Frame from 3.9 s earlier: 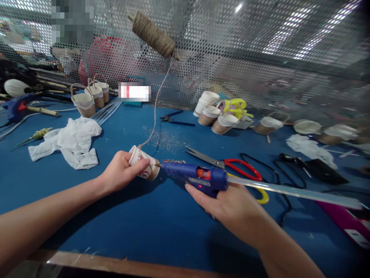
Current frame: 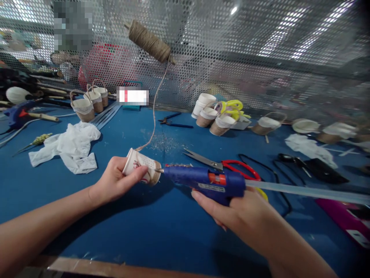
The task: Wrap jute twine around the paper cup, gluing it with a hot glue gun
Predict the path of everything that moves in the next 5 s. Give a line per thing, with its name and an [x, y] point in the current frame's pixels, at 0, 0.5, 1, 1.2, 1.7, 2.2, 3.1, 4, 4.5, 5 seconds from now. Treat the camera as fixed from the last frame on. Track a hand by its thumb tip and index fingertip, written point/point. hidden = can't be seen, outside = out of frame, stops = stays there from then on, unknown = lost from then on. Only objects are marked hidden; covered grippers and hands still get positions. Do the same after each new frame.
paper cup partly wrapped in twine: [142, 168] [142, 166] [145, 174] [147, 177] [139, 163] [143, 169] [152, 205] [147, 182] [151, 185] [150, 186]
blue hot glue gun: [200, 187] [198, 187] [207, 179] [203, 177] [219, 135] [216, 138] [210, 148] stops
jute twine strand: [154, 127] [154, 127] [154, 127] [154, 127] [154, 127] [154, 127] [184, 134] [160, 139] [160, 144] [161, 145]
left hand: [146, 168]/[143, 183] [146, 165]/[147, 179] [147, 181]/[136, 196] [149, 186]/[136, 200] [142, 160]/[139, 176] [147, 171]/[146, 184] [159, 203]/[152, 226] [155, 190]/[147, 201] [156, 176]/[157, 189] [154, 181]/[153, 198]

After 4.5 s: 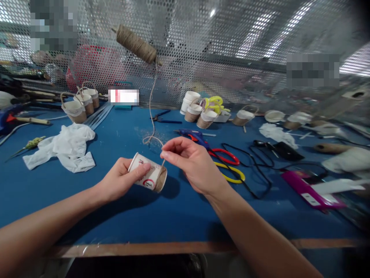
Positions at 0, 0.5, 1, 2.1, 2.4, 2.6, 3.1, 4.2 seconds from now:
paper cup partly wrapped in twine: [148, 173] [148, 174] [148, 173] [143, 162] [143, 163] [143, 162] [142, 161] [144, 164]
left hand: [152, 165]/[154, 176] [151, 169]/[150, 184] [149, 173]/[143, 192] [145, 157]/[150, 166] [145, 160]/[149, 170] [144, 162]/[148, 173] [147, 154]/[151, 158] [150, 164]/[155, 164]
right hand: [162, 153]/[164, 148] [162, 155]/[161, 152] [160, 159]/[158, 157] [152, 168]/[157, 167] [154, 168]/[159, 168] [156, 165]/[160, 167] [158, 168]/[161, 170] [156, 168]/[162, 163]

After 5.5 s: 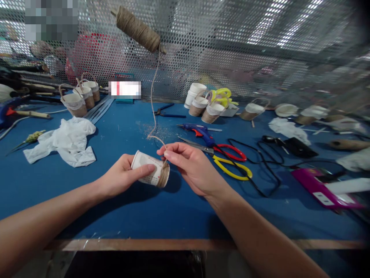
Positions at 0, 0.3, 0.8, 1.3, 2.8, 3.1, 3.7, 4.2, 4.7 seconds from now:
paper cup partly wrapped in twine: [150, 170] [150, 170] [152, 172] [151, 172] [144, 158] [146, 159] [145, 163] [147, 170] [141, 160]
jute twine strand: [154, 132] [154, 132] [153, 132] [153, 132] [152, 123] stops
left hand: [156, 167]/[157, 172] [156, 166]/[157, 171] [157, 169]/[158, 174] [156, 170]/[156, 177] [149, 152]/[153, 154] [151, 156]/[155, 157] [150, 154]/[149, 164] [155, 164]/[149, 175] [148, 153]/[148, 162]
right hand: [164, 152]/[165, 156] [166, 150]/[167, 154] [163, 152]/[164, 155] [161, 153]/[161, 156] [160, 156]/[161, 158] [162, 155]/[164, 160] [164, 157]/[154, 151] [165, 155]/[150, 151] [202, 124]/[201, 123]

